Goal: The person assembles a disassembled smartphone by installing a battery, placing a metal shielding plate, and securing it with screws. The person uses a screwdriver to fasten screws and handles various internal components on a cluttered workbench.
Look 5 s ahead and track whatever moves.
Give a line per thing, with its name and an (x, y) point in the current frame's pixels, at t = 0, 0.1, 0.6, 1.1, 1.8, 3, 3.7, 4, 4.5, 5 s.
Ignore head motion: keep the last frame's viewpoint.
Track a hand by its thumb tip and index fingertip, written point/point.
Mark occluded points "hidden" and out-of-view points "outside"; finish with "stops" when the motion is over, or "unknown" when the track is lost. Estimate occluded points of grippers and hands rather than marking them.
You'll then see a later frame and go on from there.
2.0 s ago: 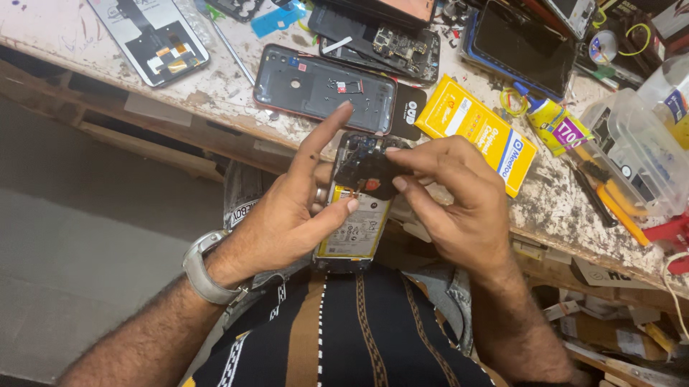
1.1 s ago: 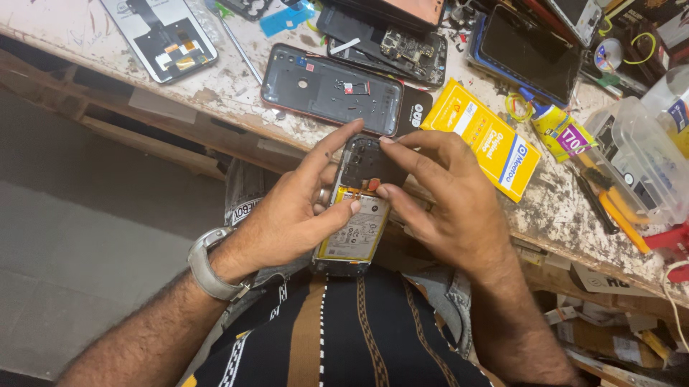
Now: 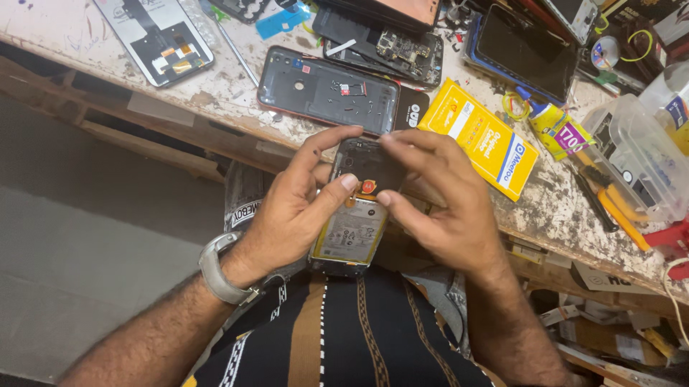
black shielding plate: (369, 166) (371, 163) (371, 168) (369, 175) (371, 183) (374, 178) (372, 181) (372, 183) (380, 176) (375, 175)
left hand: (351, 183)/(354, 127) (351, 184)/(355, 126) (352, 180)/(352, 134) (359, 179)/(365, 163) (354, 181)/(365, 175) (349, 175)/(362, 167) (347, 182)/(362, 171) (348, 183)/(361, 175) (338, 179)/(365, 162) (346, 190)/(356, 149)
right hand: (387, 196)/(393, 135) (395, 186)/(408, 130) (395, 177)/(398, 167) (396, 174)/(399, 160) (383, 186)/(384, 174) (388, 174)/(391, 164) (385, 180)/(391, 169) (384, 181)/(389, 171) (396, 163)/(395, 154) (391, 164)/(391, 155)

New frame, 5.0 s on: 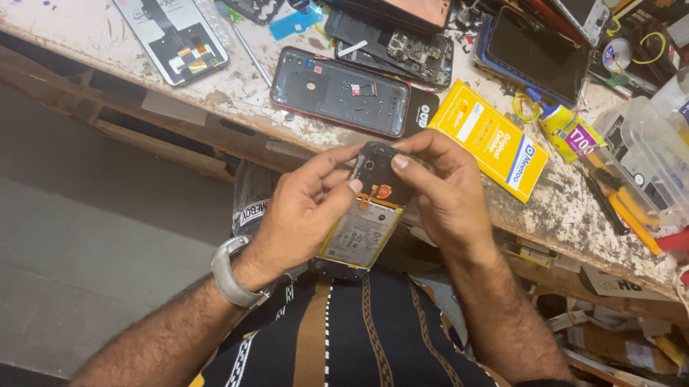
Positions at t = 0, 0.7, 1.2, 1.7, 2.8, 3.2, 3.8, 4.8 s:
opened smartphone with yellow-edged battery: (366, 211) (363, 198) (364, 197) (364, 200) (369, 181) (369, 181) (308, 142) (101, 142)
black shielding plate: (383, 173) (379, 157) (377, 157) (378, 155) (371, 133) (374, 132) (302, 88) (39, 92)
left hand: (355, 188)/(365, 147) (350, 176)/(355, 131) (363, 180)/(362, 145) (354, 177)/(362, 139) (362, 185)/(360, 151) (367, 183)/(364, 149) (310, 152)/(294, 109) (117, 163)/(68, 122)
right hand: (399, 163)/(399, 153) (390, 178)/(391, 158) (392, 180)/(393, 156) (388, 173)/(391, 156) (402, 211)/(397, 186) (396, 208)/(397, 196) (460, 186)/(472, 167) (395, 79)/(395, 62)

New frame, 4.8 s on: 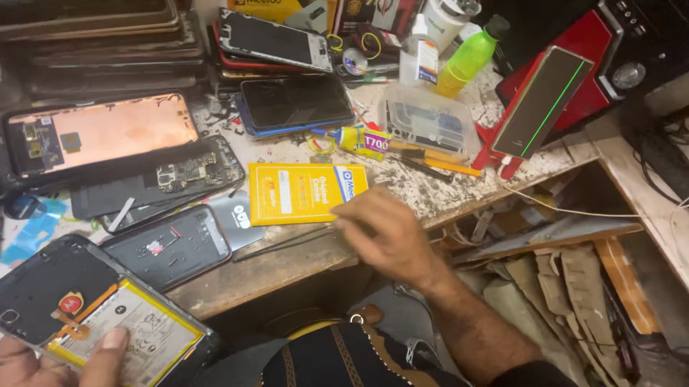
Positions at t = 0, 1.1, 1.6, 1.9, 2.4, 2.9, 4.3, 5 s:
opened smartphone with yellow-edged battery: (99, 317) (296, 252) (300, 224) (280, 244) (295, 252) (294, 254) (280, 233) (267, 233)
black shielding plate: (52, 285) (290, 219) (300, 193) (277, 215) (291, 225) (290, 226) (274, 204) (253, 200)
left hand: (113, 334)/(72, 305) (292, 264)/(280, 222) (293, 245)/(284, 206) (276, 262)/(268, 224) (287, 265)/(273, 226) (288, 266)/(278, 227) (283, 246)/(268, 212) (269, 246)/(244, 210)
right hand: (343, 225)/(340, 214) (246, 4)/outside outside unknown

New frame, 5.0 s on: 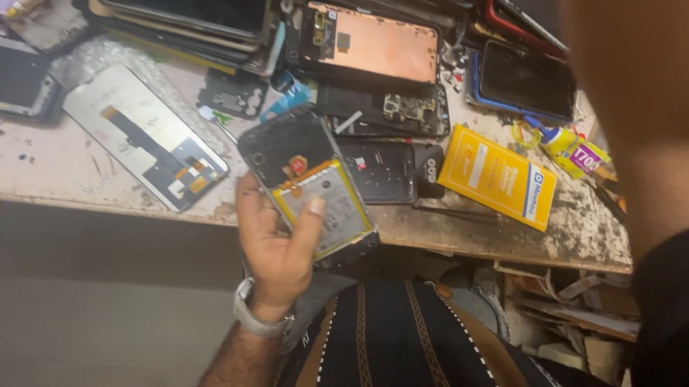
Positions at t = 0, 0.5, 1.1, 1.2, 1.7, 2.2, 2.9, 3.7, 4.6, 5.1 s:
opened smartphone with yellow-edged battery: (309, 189) (309, 195) (318, 209) (322, 209) (321, 210) (324, 213) (332, 210) (338, 217) stops
black shielding plate: (285, 145) (286, 148) (298, 156) (305, 157) (305, 157) (312, 160) (323, 159) (332, 165) stops
silver precision screwdriver: hidden (491, 245) (478, 247) (481, 203) (419, 164) (435, 185) (421, 201) (451, 164) (415, 147) (409, 149)
left hand: (314, 207)/(275, 159) (312, 206)/(221, 156) (318, 218)/(278, 165) (321, 217)/(282, 166) (332, 209)/(302, 160) (343, 216)/(344, 188) (349, 213)/(352, 197) (353, 222)/(353, 182) (350, 229)/(356, 183) (346, 225)/(349, 184)
right hand: (553, 219)/(573, 206) (505, 240)/(523, 231) (473, 253)/(482, 235) (476, 211)/(498, 190) (421, 172)/(429, 155) (442, 190)/(461, 173) (425, 212)/(445, 194) (455, 174)/(479, 166) (407, 161)/(422, 139) (404, 175)/(416, 129)

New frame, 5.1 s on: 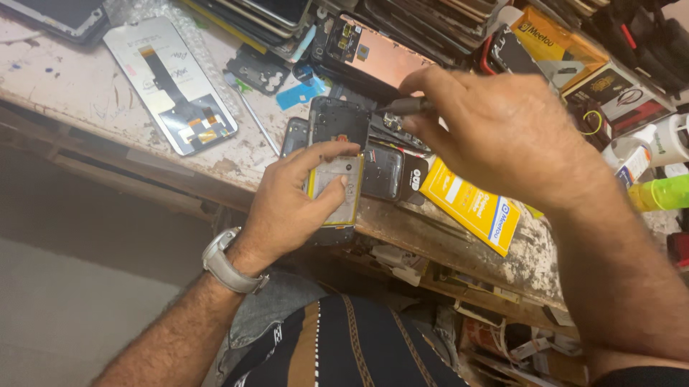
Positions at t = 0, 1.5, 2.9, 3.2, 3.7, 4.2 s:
black shielding plate: (339, 123) (335, 115) (328, 112) (332, 116) stops
silver precision screwdriver: (409, 105) (404, 98) (446, 178) (407, 171) (350, 149) (347, 148)
left hand: (341, 182)/(351, 146) (343, 173)/(350, 140) (347, 171)/(349, 146) (340, 179)/(312, 87) (330, 187)/(293, 82) (330, 188)/(296, 84)
right hand: (402, 124)/(417, 92) (409, 109)/(410, 97) (440, 186)/(451, 173) (410, 181)/(419, 175) (359, 161)/(360, 152) (356, 162)/(353, 154)

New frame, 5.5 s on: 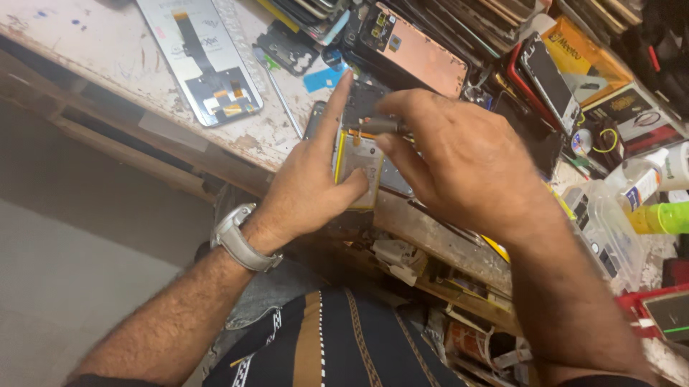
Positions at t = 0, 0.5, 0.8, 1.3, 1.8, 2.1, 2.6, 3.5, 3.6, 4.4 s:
black shielding plate: (364, 108) (364, 109) (360, 106) (353, 103) (350, 105) (354, 104) (351, 98) (372, 112) stops
silver precision screwdriver: (384, 126) (380, 130) (380, 125) (364, 116) (358, 123) (376, 122) (449, 176) (445, 172) (442, 173) (431, 179)
left hand: (358, 178)/(337, 74) (360, 180)/(337, 72) (361, 177)/(334, 72) (363, 181)/(333, 75) (360, 179)/(327, 68) (358, 181)/(325, 71) (355, 166)/(310, 76) (380, 172)/(385, 150) (381, 173)/(383, 154) (376, 166)/(380, 157)
right hand: (386, 141)/(399, 120) (381, 142)/(410, 124) (392, 135)/(407, 116) (374, 130)/(377, 107) (373, 132)/(368, 108) (395, 120)/(391, 107) (454, 180)/(460, 171) (452, 179)/(464, 167) (446, 178)/(459, 167) (431, 186)/(449, 176)

